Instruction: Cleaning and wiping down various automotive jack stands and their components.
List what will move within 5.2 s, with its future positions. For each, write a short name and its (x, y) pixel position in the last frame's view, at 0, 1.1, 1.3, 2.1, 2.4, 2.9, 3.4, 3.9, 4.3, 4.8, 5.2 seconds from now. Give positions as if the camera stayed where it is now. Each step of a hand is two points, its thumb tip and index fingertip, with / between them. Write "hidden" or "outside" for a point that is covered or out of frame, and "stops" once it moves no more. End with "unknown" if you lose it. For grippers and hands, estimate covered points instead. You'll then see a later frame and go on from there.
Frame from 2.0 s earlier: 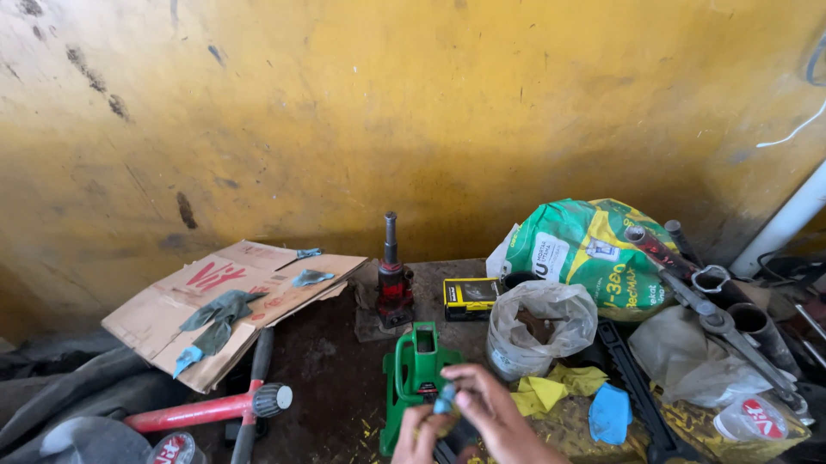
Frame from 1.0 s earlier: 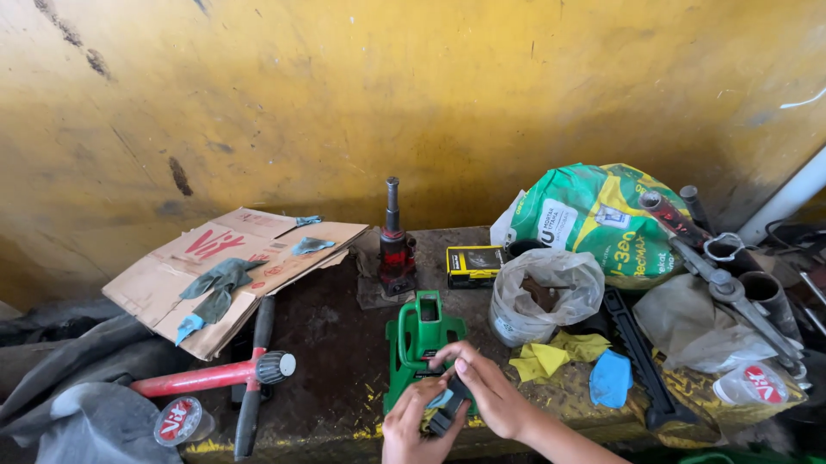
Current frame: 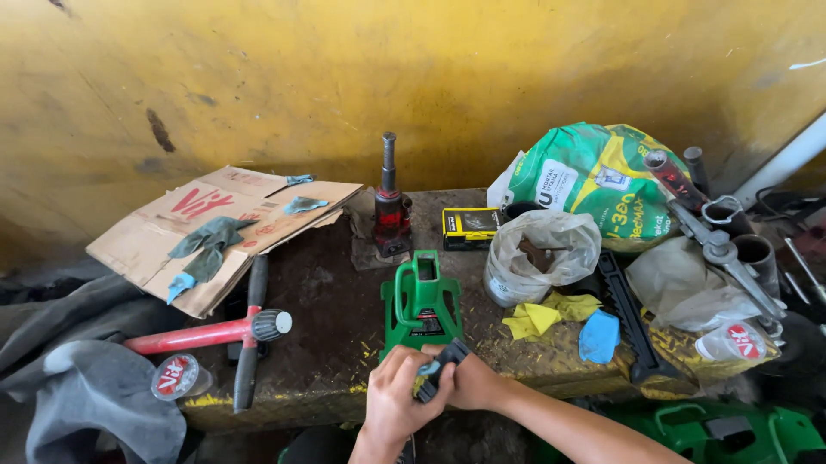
black jack stand ratchet bar: (440, 372) (484, 370) (482, 380) (470, 400) (466, 395) (474, 349) (520, 367) (575, 345) (549, 336) (558, 326) (548, 322)
yellow and blue wiping rag: (425, 374) (458, 318) (456, 316) (436, 341) (427, 351) (384, 344) (449, 364) (527, 388) (506, 358) (497, 360) (500, 383)
left hand: (447, 366)/(427, 359) (430, 286)/(461, 318) (424, 288)/(455, 318) (476, 336)/(455, 363) (447, 337)/(442, 350) (390, 325)/(389, 325) (428, 346)/(439, 360) (528, 334)/(523, 337) (495, 289)/(501, 309) (508, 380)/(493, 353) (516, 368)/(514, 358)
right hand: (430, 386)/(422, 368) (461, 394)/(469, 387) (460, 402)/(463, 398) (448, 421)/(465, 424) (458, 420)/(454, 404) (564, 325)/(543, 332) (587, 341)/(583, 341) (601, 330)/(613, 338) (554, 317)/(572, 328) (598, 299)/(604, 305) (564, 295)/(584, 307)

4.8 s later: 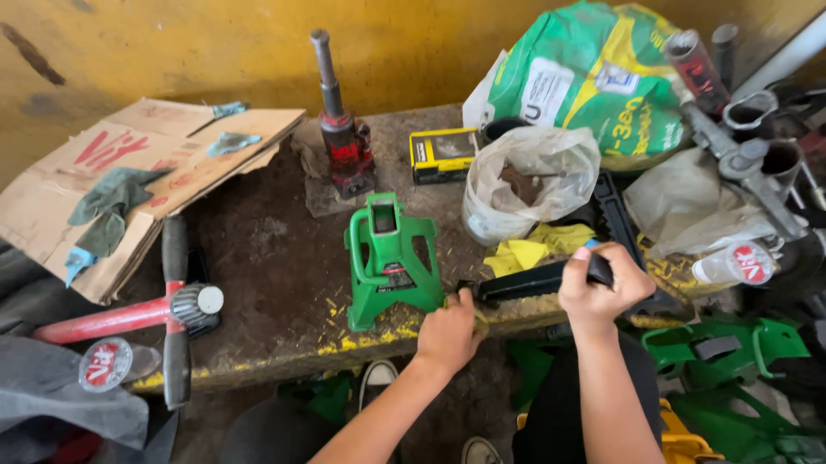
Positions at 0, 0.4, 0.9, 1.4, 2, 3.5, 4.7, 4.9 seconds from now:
black jack stand ratchet bar: (532, 281) (519, 278) (510, 269) (507, 293) (504, 293) (484, 322) (466, 334) (445, 333)
yellow and blue wiping rag: (465, 313) (465, 344) (465, 278) (463, 287) (466, 285) (484, 287) (465, 284) (454, 288)
left hand: (478, 334)/(460, 305) (483, 326)/(482, 314) (454, 249)/(457, 261) (452, 250)/(449, 244) (439, 246)/(476, 251) (496, 325)/(450, 261) (484, 323)/(481, 320) (459, 323)/(455, 317)
right hand: (581, 247)/(588, 252) (539, 243)/(563, 256) (479, 273)/(507, 262) (460, 319)/(511, 267) (472, 298)/(496, 266) (483, 296)/(476, 287) (467, 280)/(461, 285) (464, 290)/(450, 289)

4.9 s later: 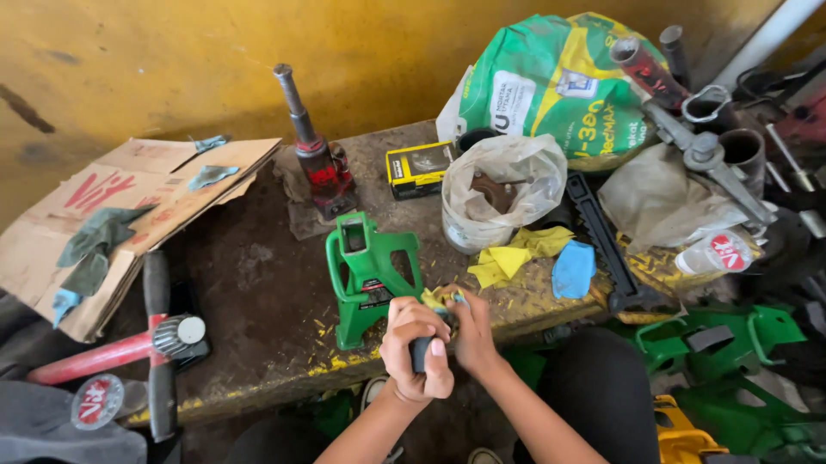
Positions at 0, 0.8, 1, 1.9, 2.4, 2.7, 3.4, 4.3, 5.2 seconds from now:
black jack stand ratchet bar: (425, 348) (416, 333) (404, 343) (406, 336) (411, 341) (416, 352) (459, 348) (505, 354) (474, 335)
yellow and blue wiping rag: (443, 300) (444, 295) (417, 320) (420, 338) (420, 352) (432, 357) (445, 391) (491, 362) (464, 292)
left hand: (438, 336)/(434, 331) (408, 343)/(405, 334) (401, 341)/(399, 332) (402, 352)/(400, 330) (397, 360)/(404, 334) (423, 376)/(420, 333) (489, 376)/(485, 354) (506, 379)/(512, 323) (500, 371)/(472, 319)
right hand: (451, 301)/(439, 301) (455, 310)/(447, 289) (435, 342)/(422, 312) (431, 351)/(431, 332) (426, 366)/(423, 350) (438, 376)/(438, 363) (434, 384)/(456, 382) (519, 331)/(487, 320) (486, 278)/(458, 292)

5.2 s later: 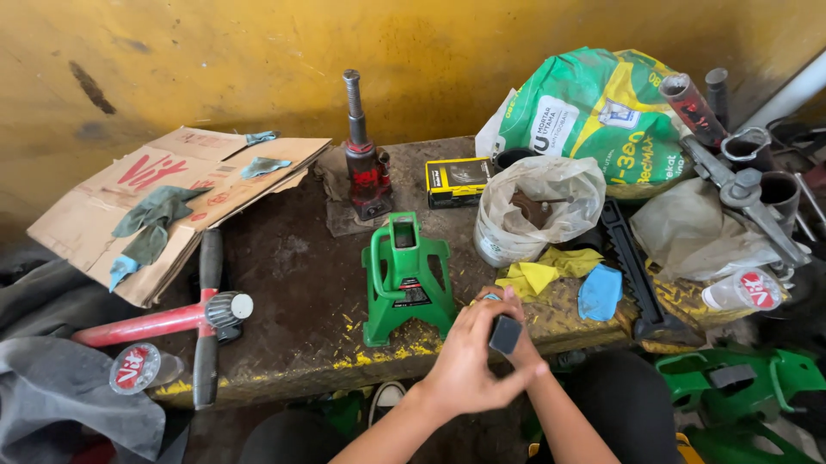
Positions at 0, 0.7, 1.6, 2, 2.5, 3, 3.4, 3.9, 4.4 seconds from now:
black jack stand ratchet bar: (505, 338) (442, 358) (398, 317) (405, 317) (386, 315) (385, 306) (384, 300) (375, 303) (382, 303)
yellow and blue wiping rag: (490, 300) (502, 311) (467, 316) (489, 326) (484, 334) (440, 349) (478, 325) (463, 335) (472, 339)
left hand: (539, 367)/(516, 315) (432, 366)/(455, 346) (334, 320)/(379, 305) (335, 303)/(375, 289) (306, 273)/(341, 267) (296, 276)/(329, 269) (301, 285)/(330, 271) (292, 285)/(320, 272) (298, 280)/(327, 267)
right hand: (513, 288)/(484, 300) (512, 288)/(499, 285) (476, 306)/(466, 301) (474, 313)/(474, 332) (470, 324)/(468, 323) (449, 338)/(446, 326) (452, 319)/(472, 302) (444, 326)/(451, 326) (454, 330)/(462, 336)

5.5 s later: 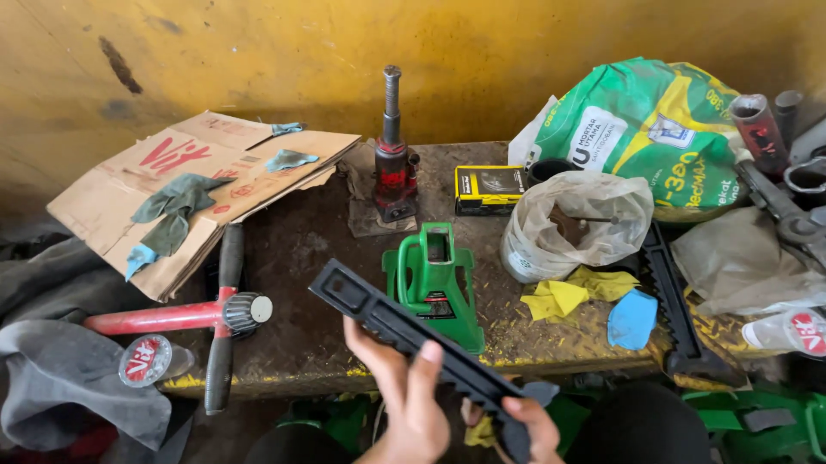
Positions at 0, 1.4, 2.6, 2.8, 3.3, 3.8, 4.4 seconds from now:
black jack stand ratchet bar: (426, 351) (328, 354) (330, 334) (332, 333) (330, 322) stops
yellow and blue wiping rag: (481, 429) hidden (345, 401) (345, 401) (455, 390) (473, 252) (481, 314)
green jack stand base: (432, 286) (430, 301) (422, 302) (425, 300) (436, 290) (442, 292) (437, 306)
left hand: (433, 349)/(359, 303) (478, 299)/(408, 256) (475, 297)/(410, 255) (475, 298)/(410, 254) (459, 280)/(399, 242) (457, 248)/(416, 239) (447, 286)/(424, 252)
right hand: (515, 403)/(480, 403) (367, 387)/(364, 390) (344, 367)/(376, 388) (346, 368)/(374, 390) (471, 365)/(454, 366) (474, 254)/(462, 238) (473, 332)/(487, 304)

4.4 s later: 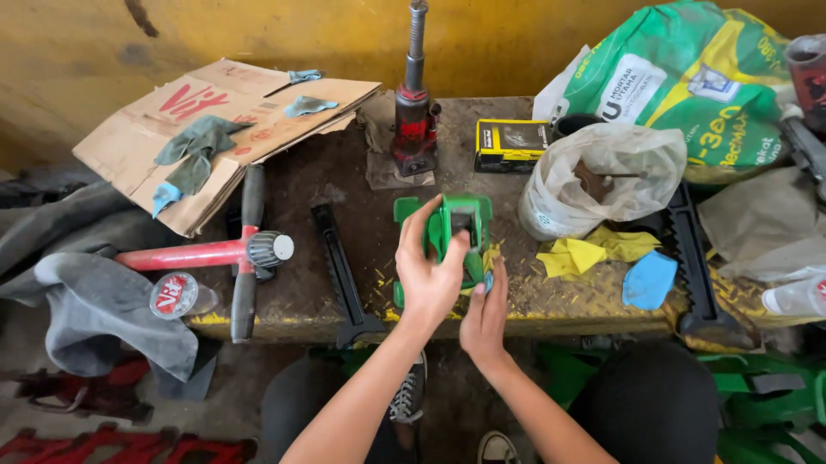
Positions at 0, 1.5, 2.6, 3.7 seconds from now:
yellow and blue wiping rag: (490, 268) (490, 179) (396, 206) (450, 221)
green jack stand base: (448, 253) (451, 278) (446, 281) (441, 272)
left hand: (459, 233)/(437, 199) (468, 356)/(436, 316) (455, 348)/(436, 325) (466, 362)/(432, 295)
right hand: (482, 285)/(497, 259) (511, 171)/(503, 167) (380, 207)/(387, 207) (456, 235)/(441, 227)

